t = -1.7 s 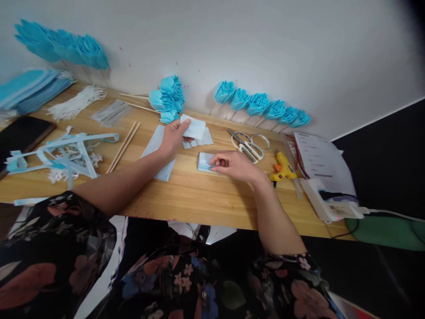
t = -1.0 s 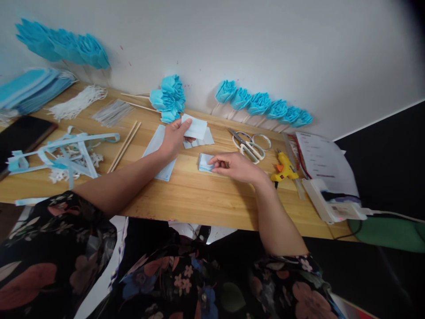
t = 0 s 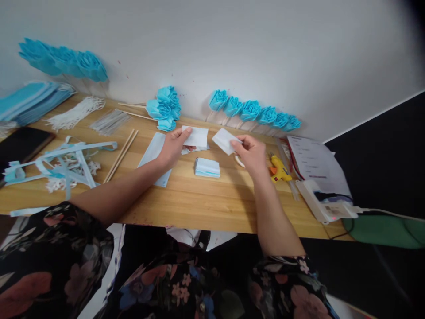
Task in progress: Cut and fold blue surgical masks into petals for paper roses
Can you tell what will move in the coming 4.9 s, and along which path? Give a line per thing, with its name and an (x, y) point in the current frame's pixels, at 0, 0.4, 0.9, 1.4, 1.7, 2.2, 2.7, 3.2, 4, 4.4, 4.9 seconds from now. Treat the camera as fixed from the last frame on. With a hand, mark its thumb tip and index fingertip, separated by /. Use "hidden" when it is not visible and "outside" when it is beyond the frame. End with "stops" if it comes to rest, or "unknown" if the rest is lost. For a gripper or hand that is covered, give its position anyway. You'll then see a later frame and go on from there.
stack of cut blue mask pieces: (207, 168) (207, 168) (207, 168) (207, 168) (207, 168) (207, 168) (207, 168) (207, 168) (216, 173) (210, 173) (213, 149)
small pale mask rectangle: (224, 140) (231, 145) (210, 163) (207, 166) (208, 166) (208, 166) hidden hidden hidden hidden hidden
small pale mask rectangle: (196, 136) (192, 135) (192, 135) (193, 136) (202, 143) (236, 138) (210, 164) (209, 165) hidden hidden hidden
left hand: (194, 127)/(194, 138) (190, 124)/(189, 135) (190, 124)/(190, 134) (191, 124)/(190, 135) (200, 132)/(198, 143) (198, 130)/(203, 137) (200, 133)/(202, 138) (206, 145)/(208, 148) (210, 175)/(205, 181) (212, 165)/(205, 169) (204, 151)/(207, 132)
right hand: (231, 142)/(231, 143) (239, 143)/(237, 147) (214, 159)/(212, 155) (210, 168)/(208, 161) (215, 150)/(213, 145) (246, 141)/(244, 144) (215, 158)/(217, 161) (214, 160)/(216, 163) (210, 162)/(207, 159) (210, 167)/(212, 167) (212, 153)/(212, 148)

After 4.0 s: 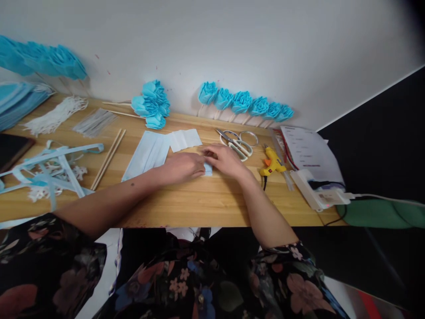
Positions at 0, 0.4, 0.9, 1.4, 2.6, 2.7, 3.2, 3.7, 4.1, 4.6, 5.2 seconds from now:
stack of cut blue mask pieces: (207, 169) (200, 170) (202, 145) (202, 148) (202, 149) (200, 145) (207, 151) (203, 165) stops
pleated blue and white mask section: (185, 139) (185, 139) (185, 139) (185, 139) (185, 139) (185, 139) (185, 139) (185, 139) (185, 139) (187, 138) (192, 134)
left hand: (203, 171)/(198, 178) (204, 162)/(198, 166) (195, 147)/(197, 127) (200, 156)/(200, 135) (200, 146)/(194, 147) (198, 142)/(194, 143) (185, 123)/(186, 134) (176, 122)/(178, 130) (180, 129)/(181, 136) (179, 127)/(180, 131) (194, 139)/(191, 131)
right hand: (203, 158)/(199, 155) (203, 164)/(205, 164) (204, 149)/(204, 144) (202, 156)/(200, 149) (202, 152)/(201, 143) (201, 155)/(200, 142) (212, 148)/(213, 148) (209, 160)/(208, 161) (209, 150)/(208, 148) (201, 134)/(202, 136) (206, 129)/(205, 128)

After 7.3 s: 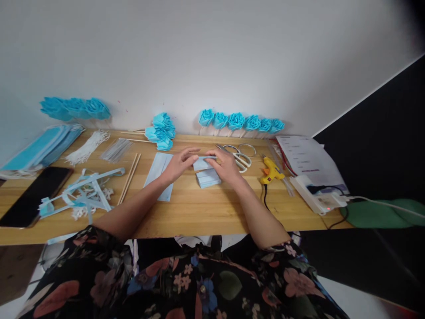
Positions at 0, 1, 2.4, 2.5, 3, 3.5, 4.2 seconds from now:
pleated blue and white mask section: (203, 163) (204, 160) (199, 156) (198, 156) (204, 162) (202, 164) (198, 158)
left hand: (199, 156)/(200, 151) (199, 157)/(197, 159) (196, 154)/(193, 156) (197, 155)/(194, 156) (202, 162)/(199, 164) (201, 161)/(201, 158) (197, 154)/(193, 157)

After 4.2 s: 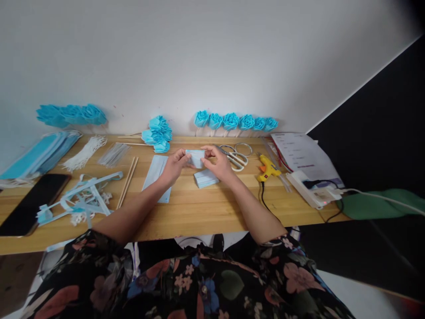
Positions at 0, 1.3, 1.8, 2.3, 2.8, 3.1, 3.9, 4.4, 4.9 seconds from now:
pleated blue and white mask section: (195, 159) (183, 151) (179, 147) (179, 147) (182, 148) (187, 152) (186, 150) (184, 150) (180, 151)
white-handled scissors: (234, 158) (228, 153) (211, 167) (209, 168) (209, 169) (208, 169) (207, 168) (205, 170) (202, 171)
left hand: (193, 155)/(190, 158) (185, 150)/(183, 147) (181, 148)/(179, 147) (180, 147)/(177, 147) (183, 149)/(182, 147) (189, 153)/(188, 149) (189, 151)/(189, 148) (188, 149)/(188, 149) (186, 147)/(186, 149)
right hand: (203, 159)/(200, 149) (229, 159)/(230, 143) (218, 163)/(201, 168) (215, 167)/(200, 172) (214, 166)/(199, 171) (213, 166)/(198, 171) (211, 163)/(199, 169) (212, 166)/(198, 170) (210, 168)/(195, 168)

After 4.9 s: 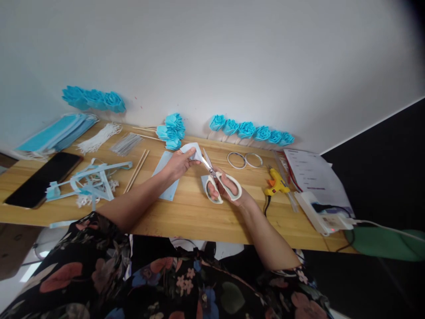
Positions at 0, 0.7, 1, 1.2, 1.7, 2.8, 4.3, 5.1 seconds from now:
pleated blue and white mask section: (192, 151) (200, 159) (200, 158) (200, 158) (199, 157) (199, 158) (204, 159) (209, 164)
white-handled scissors: (215, 175) (217, 175) (218, 174) (218, 175) (218, 175) (232, 166) (249, 173) (249, 173)
left hand: (199, 148)/(198, 150) (208, 161)/(208, 162) (208, 160)/(207, 160) (207, 160)/(207, 161) (205, 157)/(206, 159) (204, 156)/(204, 158) (205, 156)/(201, 161) (209, 163)/(202, 165)
right hand: (221, 174)/(204, 170) (222, 174)/(207, 161) (222, 173)/(209, 159) (222, 174)/(211, 159) (223, 174)/(209, 159) (223, 170)/(228, 154) (225, 155)/(225, 154) (222, 163)/(212, 159)

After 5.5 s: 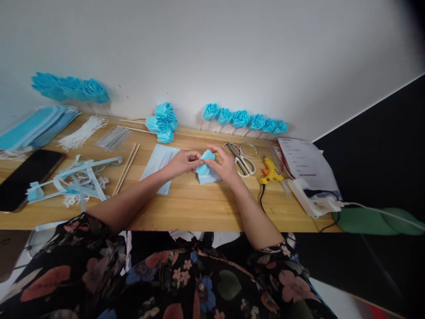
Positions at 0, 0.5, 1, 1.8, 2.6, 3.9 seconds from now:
left hand: (208, 162)/(201, 165) (202, 153)/(198, 159) (204, 155)/(203, 160) (206, 158)/(205, 162) (204, 155)/(201, 160) (207, 163)/(202, 166)
right hand: (205, 158)/(205, 149) (222, 146)/(220, 151) (206, 156)/(207, 158) (207, 155)/(208, 157) (210, 158)/(211, 159) (207, 156)/(207, 157)

